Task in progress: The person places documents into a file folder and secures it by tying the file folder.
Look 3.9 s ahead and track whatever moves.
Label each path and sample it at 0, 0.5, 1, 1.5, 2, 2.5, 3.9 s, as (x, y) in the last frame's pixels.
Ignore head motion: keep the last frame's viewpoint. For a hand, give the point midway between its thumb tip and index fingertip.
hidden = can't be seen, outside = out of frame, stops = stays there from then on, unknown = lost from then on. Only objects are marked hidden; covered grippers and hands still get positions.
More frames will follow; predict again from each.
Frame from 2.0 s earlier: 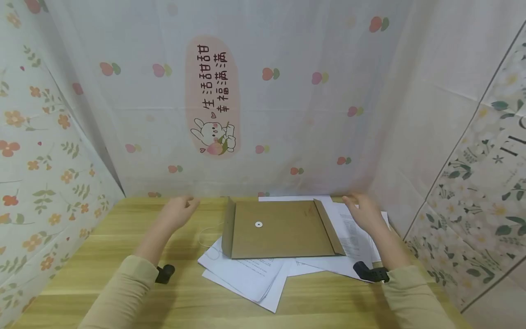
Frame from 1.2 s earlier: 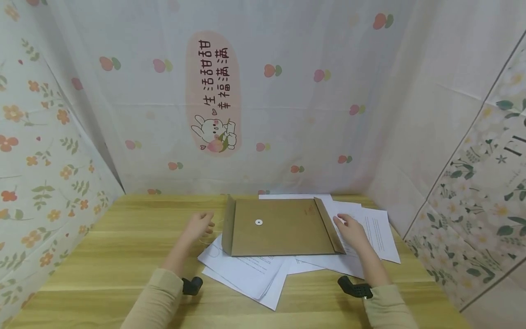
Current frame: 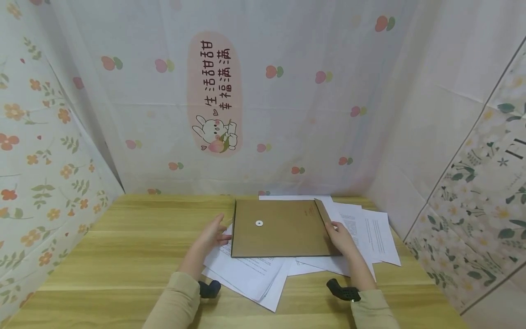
brown kraft file envelope: (282, 227) (281, 226) (275, 223) (270, 218) (258, 215) (246, 205) (230, 206)
left hand: (224, 219) (229, 223) (233, 223) (226, 216) (213, 214) (202, 213) (170, 235)
right hand: (333, 224) (337, 225) (333, 224) (329, 218) (325, 212) (310, 210) (267, 210)

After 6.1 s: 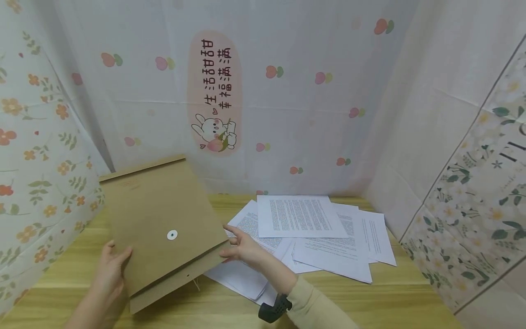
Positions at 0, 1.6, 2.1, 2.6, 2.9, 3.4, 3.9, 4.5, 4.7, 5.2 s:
brown kraft file envelope: (161, 224) (154, 241) (154, 241) (155, 241) (154, 242) (155, 242) (155, 242) (154, 240) stops
right hand: (224, 240) (224, 232) (225, 232) (224, 230) (220, 231) (218, 247) (216, 252) stops

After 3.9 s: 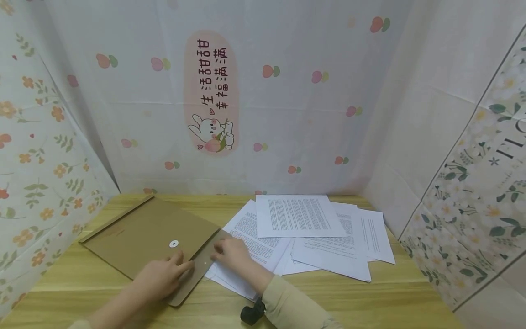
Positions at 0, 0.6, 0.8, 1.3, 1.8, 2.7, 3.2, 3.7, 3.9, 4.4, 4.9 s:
left hand: (186, 271) (175, 265) (174, 264) (175, 266) (179, 274) (213, 236) (237, 223) (247, 217) (249, 215) (252, 215) (254, 217)
right hand: (214, 253) (213, 253) (213, 253) (213, 252) (215, 252) (265, 224) (303, 211) (330, 210) (337, 212) (342, 219) (341, 221)

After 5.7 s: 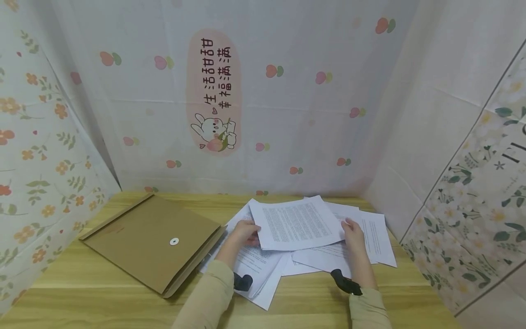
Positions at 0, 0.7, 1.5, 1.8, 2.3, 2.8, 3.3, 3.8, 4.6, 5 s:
white printed document: (294, 222) (295, 204) (292, 195) (284, 186) (281, 189) (279, 199) (267, 214) (257, 231) (233, 210) (233, 212)
left hand: (262, 228) (259, 219) (258, 222) (259, 222) (257, 223) (234, 217) (235, 214) (226, 208) (198, 204) (187, 203)
right hand: (349, 221) (354, 218) (336, 203) (313, 205) (303, 210) (307, 217) (301, 223) (293, 228) (285, 236) (287, 232)

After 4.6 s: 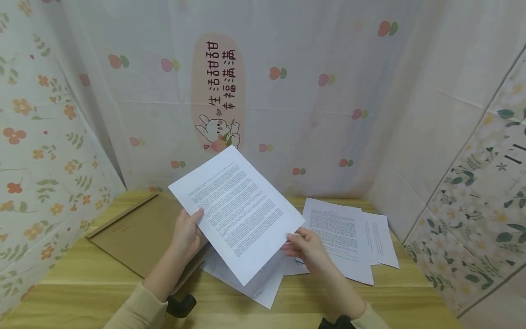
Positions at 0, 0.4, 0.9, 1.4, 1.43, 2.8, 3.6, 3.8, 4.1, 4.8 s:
white printed document: (237, 209) (237, 212) (247, 215) (257, 233) (257, 234) (255, 261) (249, 258) (241, 261) (232, 263) (213, 259)
left hand: (202, 204) (192, 202) (187, 213) (190, 237) (190, 240) (186, 263) (185, 265) (185, 266) (186, 269) (187, 270)
right hand: (288, 236) (290, 232) (304, 225) (307, 237) (308, 237) (310, 259) (302, 257) (292, 259) (279, 260) (255, 259)

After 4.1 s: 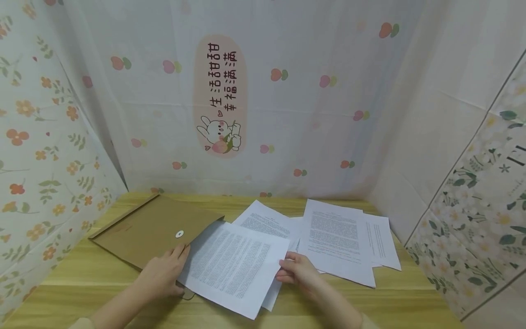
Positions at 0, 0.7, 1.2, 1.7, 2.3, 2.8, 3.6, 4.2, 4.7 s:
white printed document: (233, 264) (214, 260) (202, 256) (189, 252) (177, 246) (166, 241) (163, 240) hidden hidden
left hand: (187, 270) (188, 271) (186, 272) (186, 271) (188, 270) (189, 271) (189, 272) (199, 276) (221, 247)
right hand: (280, 262) (256, 260) (241, 261) (230, 255) (219, 243) (207, 243) (207, 244) (243, 234) (279, 226)

